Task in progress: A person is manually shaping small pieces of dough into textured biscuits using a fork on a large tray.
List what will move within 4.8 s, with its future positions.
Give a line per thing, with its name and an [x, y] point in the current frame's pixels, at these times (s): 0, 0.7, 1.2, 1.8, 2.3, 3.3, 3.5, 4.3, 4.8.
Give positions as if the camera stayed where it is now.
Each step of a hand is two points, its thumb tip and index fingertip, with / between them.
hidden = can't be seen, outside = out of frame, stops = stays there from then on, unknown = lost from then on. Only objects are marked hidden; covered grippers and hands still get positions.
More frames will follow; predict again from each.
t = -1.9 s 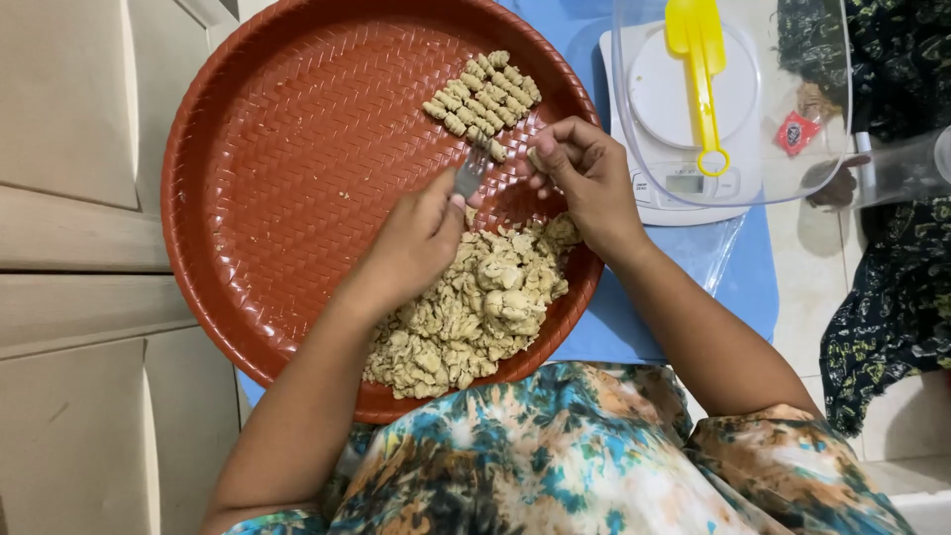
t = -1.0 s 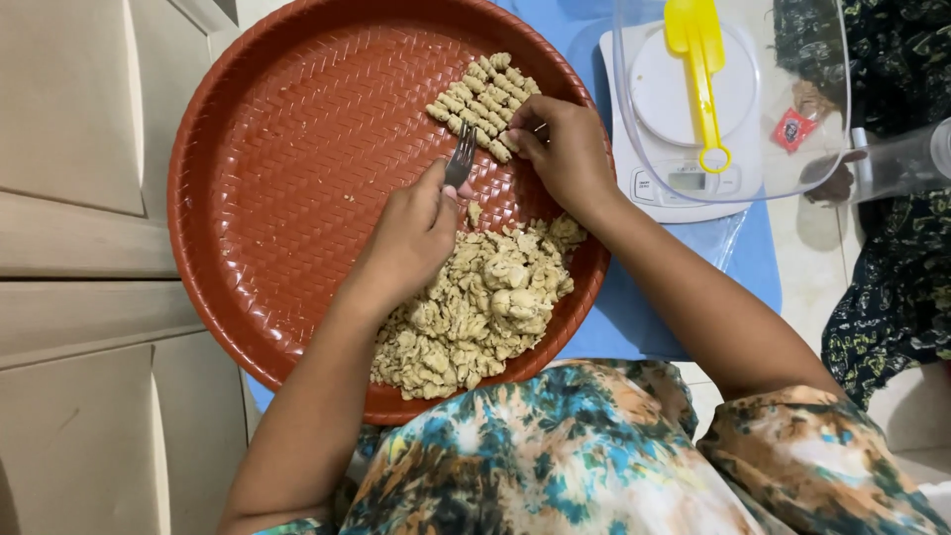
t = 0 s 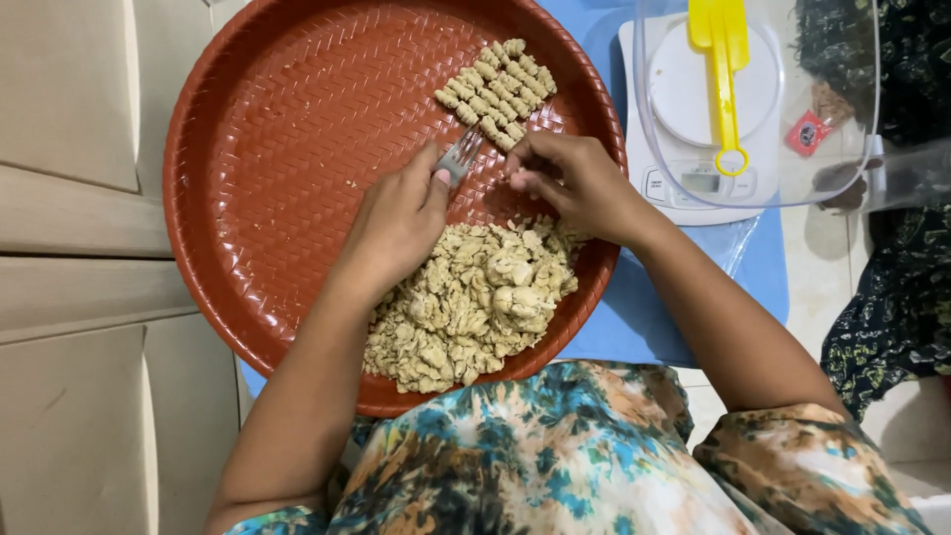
left hand: [450, 190]/[452, 162] [442, 187]/[448, 183] [439, 186]/[443, 185] [438, 183]/[439, 179] [438, 184]/[439, 177] [446, 173]/[451, 163] [449, 182]/[455, 166] [447, 186]/[454, 184] [443, 184]/[451, 182]
right hand: [509, 181]/[510, 173] [496, 207]/[491, 209] [503, 215]/[496, 226] [564, 215]/[512, 226] [520, 234]/[509, 228] [500, 218]/[498, 223] [503, 210]/[499, 216] [502, 195]/[493, 191] [507, 191]/[511, 187]

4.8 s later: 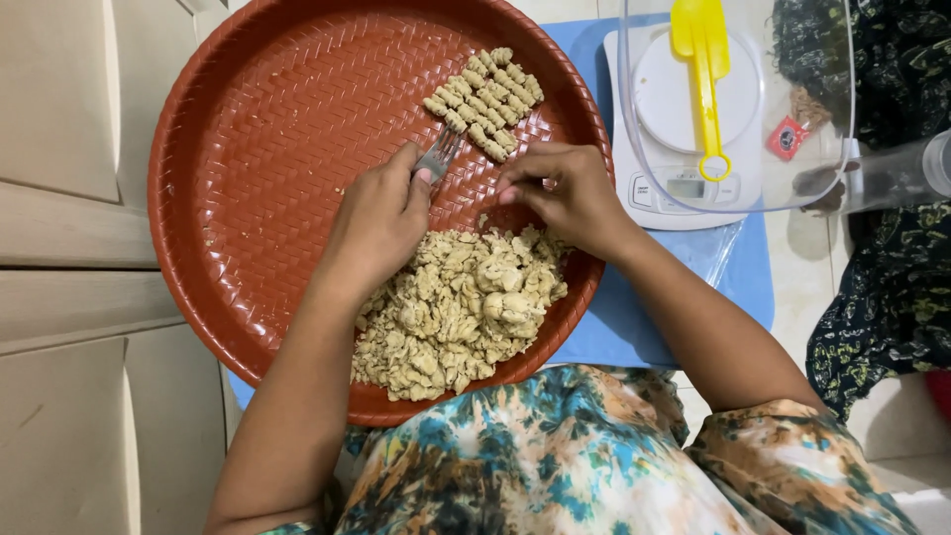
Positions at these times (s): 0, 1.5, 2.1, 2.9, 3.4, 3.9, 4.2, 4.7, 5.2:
metal fork: [432, 165] [435, 167] [436, 167] [439, 169] [440, 172] [441, 170] [442, 171] [448, 175] [467, 199]
small ridged dough piece: hidden [510, 166] [507, 177] [519, 173] [519, 158] [518, 143] [507, 166] [522, 167] [488, 193]
left hand: [427, 192]/[435, 190] [433, 192]/[441, 195] [432, 196]/[440, 196] [432, 197]/[440, 199] [436, 198]/[443, 196] [436, 200]/[444, 198] [437, 196]/[444, 196] [442, 202]/[445, 205] [468, 215]/[483, 217]
right hand: [490, 198]/[494, 194] [511, 172]/[514, 197] [499, 189]/[484, 192] [512, 175]/[493, 164] [514, 160]/[491, 156] [537, 143]/[497, 119] [507, 178]/[478, 139] [513, 169]/[504, 173] [483, 201]/[480, 180]

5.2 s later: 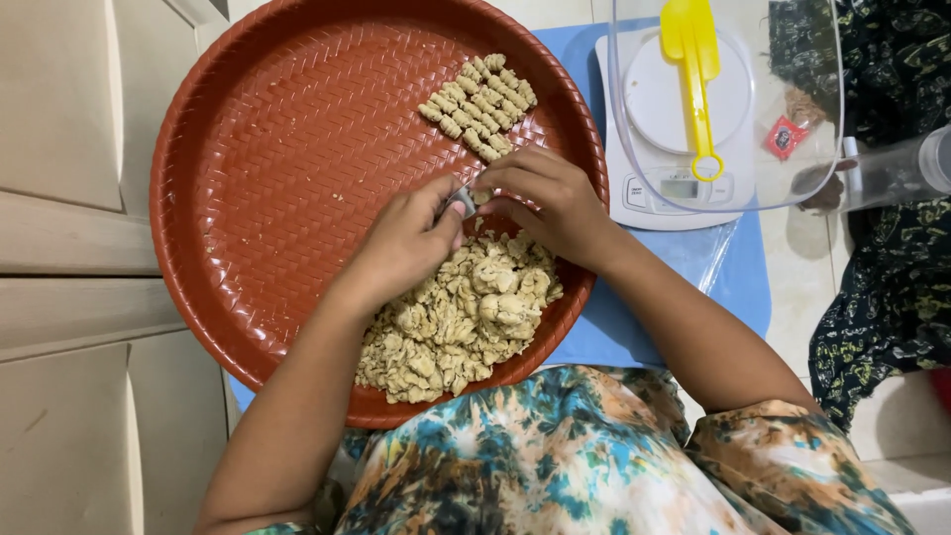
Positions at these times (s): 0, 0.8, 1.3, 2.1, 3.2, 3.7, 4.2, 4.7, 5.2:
metal fork: [459, 202] [464, 206] [452, 209] [451, 211] [459, 217] [464, 186] [444, 225] [432, 220] [440, 212]
left hand: [461, 219]/[475, 220] [463, 224]/[478, 225] [477, 221]/[469, 237] [469, 221]/[461, 242] [483, 221]/[479, 242] [464, 203]/[466, 233] [480, 210]/[464, 246] [462, 192]/[444, 237] [470, 204]/[443, 248]
right hand: [475, 205]/[471, 183] [482, 199]/[480, 195] [476, 203]/[472, 200] [480, 214]/[485, 148] [497, 173]/[493, 197] [479, 198]/[481, 159] [480, 219]/[491, 179] [494, 179]/[483, 168] [489, 195]/[488, 193]

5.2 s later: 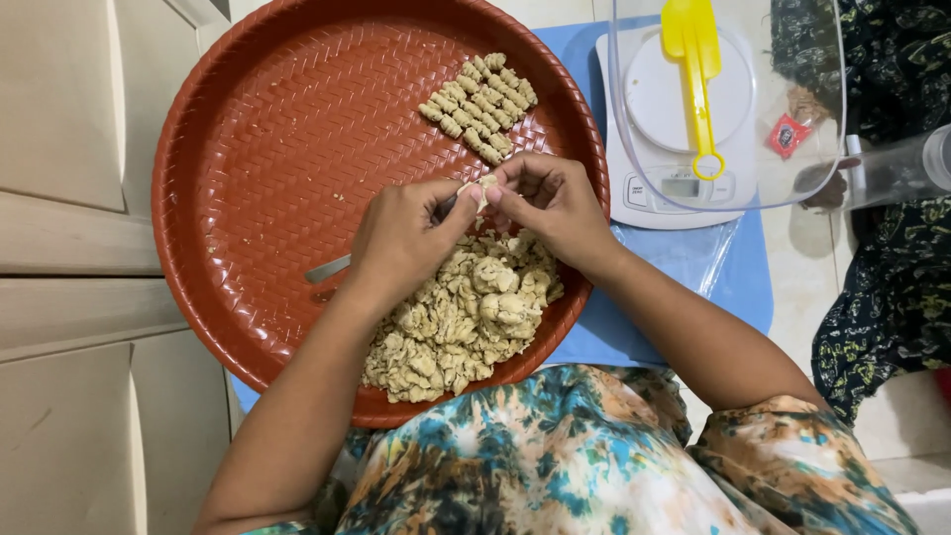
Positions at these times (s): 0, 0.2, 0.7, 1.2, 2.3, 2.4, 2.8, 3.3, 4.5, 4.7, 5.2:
metal fork: [441, 211] [443, 214] [445, 213] [445, 217] [452, 222] [456, 223] [459, 222] [458, 215] [484, 194] [485, 201] [489, 205]
small ridged dough piece: [484, 190] [486, 196] [467, 197] [485, 201] [490, 201] [490, 200] [500, 185] [491, 196] [496, 177] stops
left hand: [472, 203]/[444, 247] [475, 202]/[443, 248] [481, 198]/[441, 249] [479, 197]/[447, 247] [477, 232]/[489, 226] [474, 236]/[483, 224] [476, 234]/[484, 217] [481, 215]/[481, 230] [477, 225]/[497, 230] [486, 213]/[505, 221] [480, 228]/[504, 222]
right hand: [491, 194]/[490, 192] [485, 202]/[492, 200] [483, 202]/[487, 198] [485, 208]/[490, 207] [497, 177]/[499, 186] [495, 173]/[495, 184] [479, 196]/[484, 183] [501, 167]/[488, 172] [484, 193]/[503, 161] [498, 182]/[504, 163] [494, 183]/[499, 166]

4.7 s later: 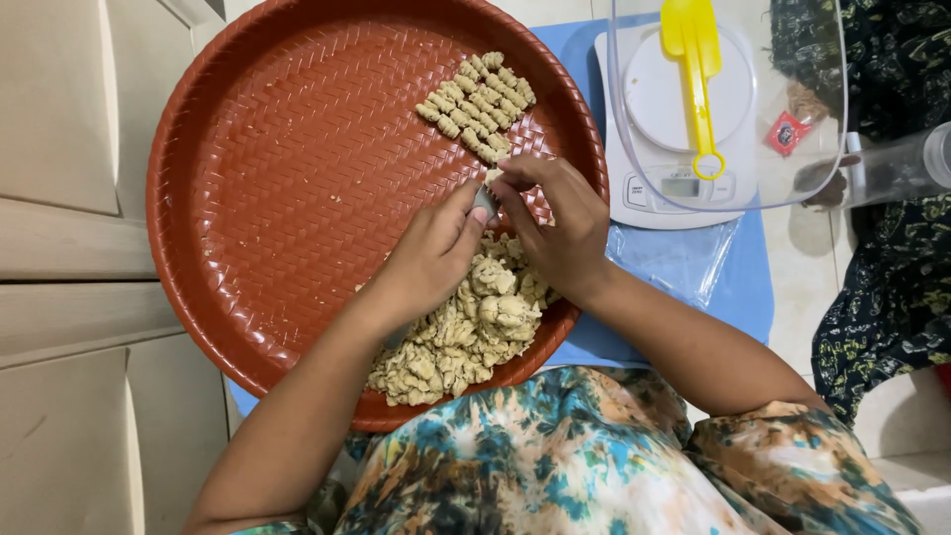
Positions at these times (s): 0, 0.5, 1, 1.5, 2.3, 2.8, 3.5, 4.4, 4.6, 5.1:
small ridged dough piece: [493, 177] [498, 180] [502, 183] [502, 168] [506, 165] [506, 165] [511, 156] [501, 170] stops
right hand: [496, 184]/[501, 164] [491, 184]/[497, 167] [508, 168]/[510, 154] [497, 175]/[508, 156] [509, 165]/[529, 139] [501, 170]/[514, 158] [513, 157]/[516, 141] [511, 166]/[503, 162] [494, 177]/[498, 161] [507, 163]/[507, 161]

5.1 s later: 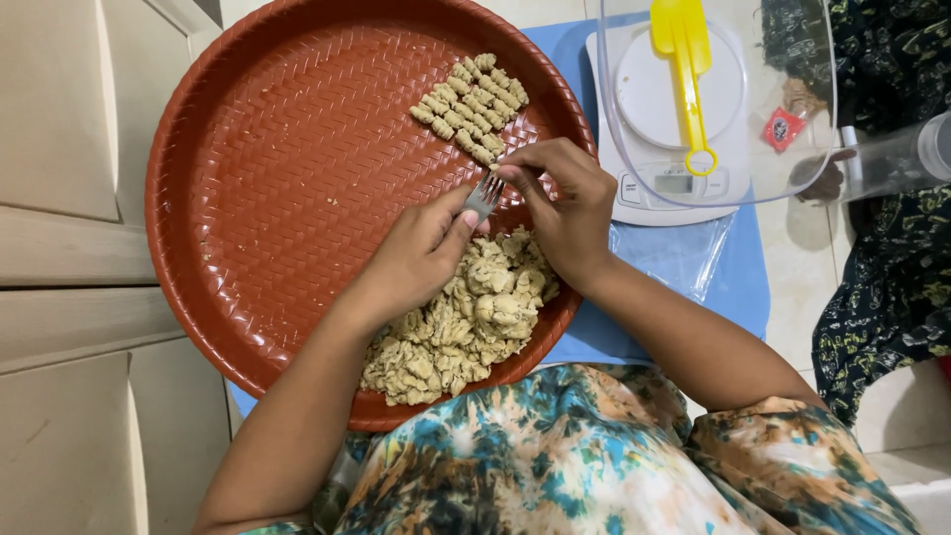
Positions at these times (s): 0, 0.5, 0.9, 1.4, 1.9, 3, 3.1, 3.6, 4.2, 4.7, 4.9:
metal fork: [480, 202] [481, 198] [429, 172] [432, 175] [404, 158] [402, 163] [415, 176] [443, 195] [433, 181] [441, 180] [452, 192]
small ridged dough piece: [496, 168] [505, 151] [483, 174] [477, 192] [482, 136] [450, 148] stops
small lump of dough: hidden hidden hidden hidden hidden [468, 287] [471, 286] [497, 186] [516, 181] [483, 192] [486, 185]
left hand: [468, 230]/[486, 236] [463, 229]/[487, 229] [470, 194]/[468, 176] [470, 204]/[466, 195] [427, 178]/[432, 177] [406, 187]/[418, 210] [429, 198]/[438, 211] [463, 223]/[453, 225] [448, 204]/[454, 217] [448, 202]/[459, 207] [446, 207]/[460, 201]
right hand: [500, 163]/[499, 160] [503, 154]/[503, 141] [492, 170]/[482, 158] [482, 185]/[480, 174] [483, 149]/[486, 126] [466, 316]/[461, 283] [470, 306]/[473, 288] [482, 206]/[472, 182] [483, 193]/[482, 187] [480, 196]/[473, 170] [479, 212]/[479, 164]

